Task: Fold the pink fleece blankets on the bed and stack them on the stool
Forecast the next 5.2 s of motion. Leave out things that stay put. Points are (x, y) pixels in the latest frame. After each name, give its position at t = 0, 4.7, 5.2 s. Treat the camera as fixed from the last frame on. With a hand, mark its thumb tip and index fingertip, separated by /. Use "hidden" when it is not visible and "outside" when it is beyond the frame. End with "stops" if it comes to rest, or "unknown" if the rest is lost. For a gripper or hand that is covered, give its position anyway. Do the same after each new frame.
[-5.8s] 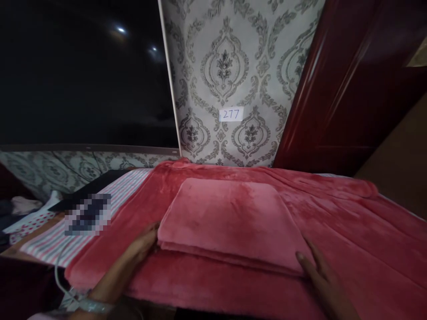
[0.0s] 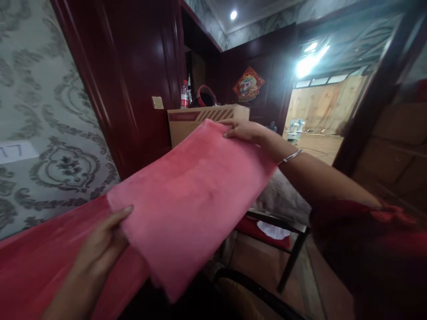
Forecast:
folded pink fleece blanket: (195, 197) (290, 187) (265, 190)
right hand: (223, 138)/(212, 127) (242, 198)/(230, 184) (172, 256)/(162, 247)

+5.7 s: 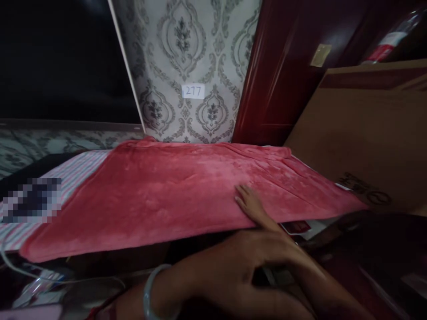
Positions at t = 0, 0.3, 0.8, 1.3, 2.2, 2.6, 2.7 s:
right hand: (236, 196)/(235, 187) (235, 200)/(234, 191) (235, 200)/(234, 192) (237, 201)/(235, 192) (209, 188)/(207, 191) stops

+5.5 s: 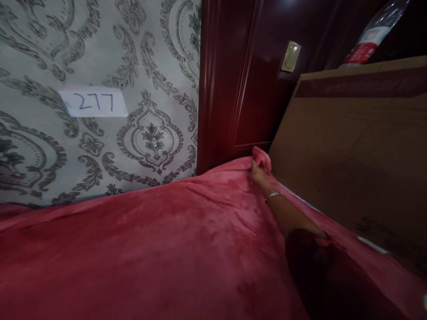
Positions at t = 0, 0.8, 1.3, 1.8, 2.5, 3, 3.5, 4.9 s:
pink fleece blanket: hidden (160, 254) (160, 250) (164, 292) (164, 292) (148, 307) (135, 319) (157, 302)

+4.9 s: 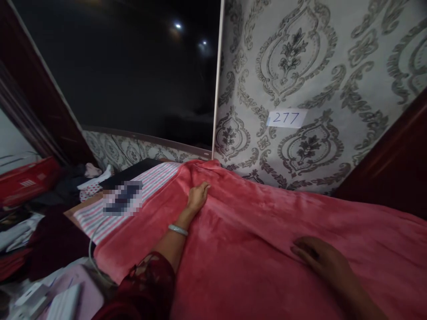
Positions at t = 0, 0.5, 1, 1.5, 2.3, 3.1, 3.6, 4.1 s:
pink fleece blanket: (260, 253) (258, 251) (256, 254) (250, 253) (253, 250) (248, 240) (256, 235) (258, 242)
left hand: (208, 186)/(210, 187) (190, 181)/(192, 180) (174, 178)/(173, 175) (167, 178)/(168, 176) (211, 190)/(211, 192) (212, 190)/(210, 192) unknown
right hand: (292, 245)/(294, 246) (302, 240)/(303, 244) (300, 239)/(301, 244) (299, 238)/(299, 244) (305, 232)/(301, 235) (325, 232)/(322, 233) (321, 229)/(316, 228) (353, 237)/(344, 235)

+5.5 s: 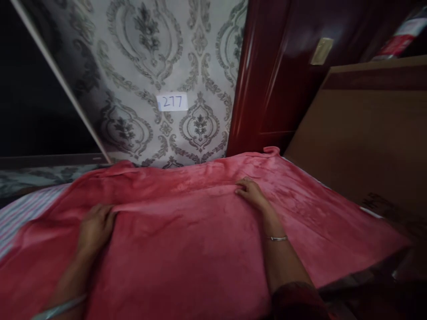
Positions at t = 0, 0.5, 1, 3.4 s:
pink fleece blanket: (193, 227) (191, 236) (197, 246) (189, 220)
left hand: (116, 210)/(117, 212) (107, 219)/(110, 219) (78, 210)/(91, 202) outside
right hand: (236, 190)/(234, 188) (243, 186)/(240, 185) (260, 182)/(258, 182) (310, 105)/(307, 106)

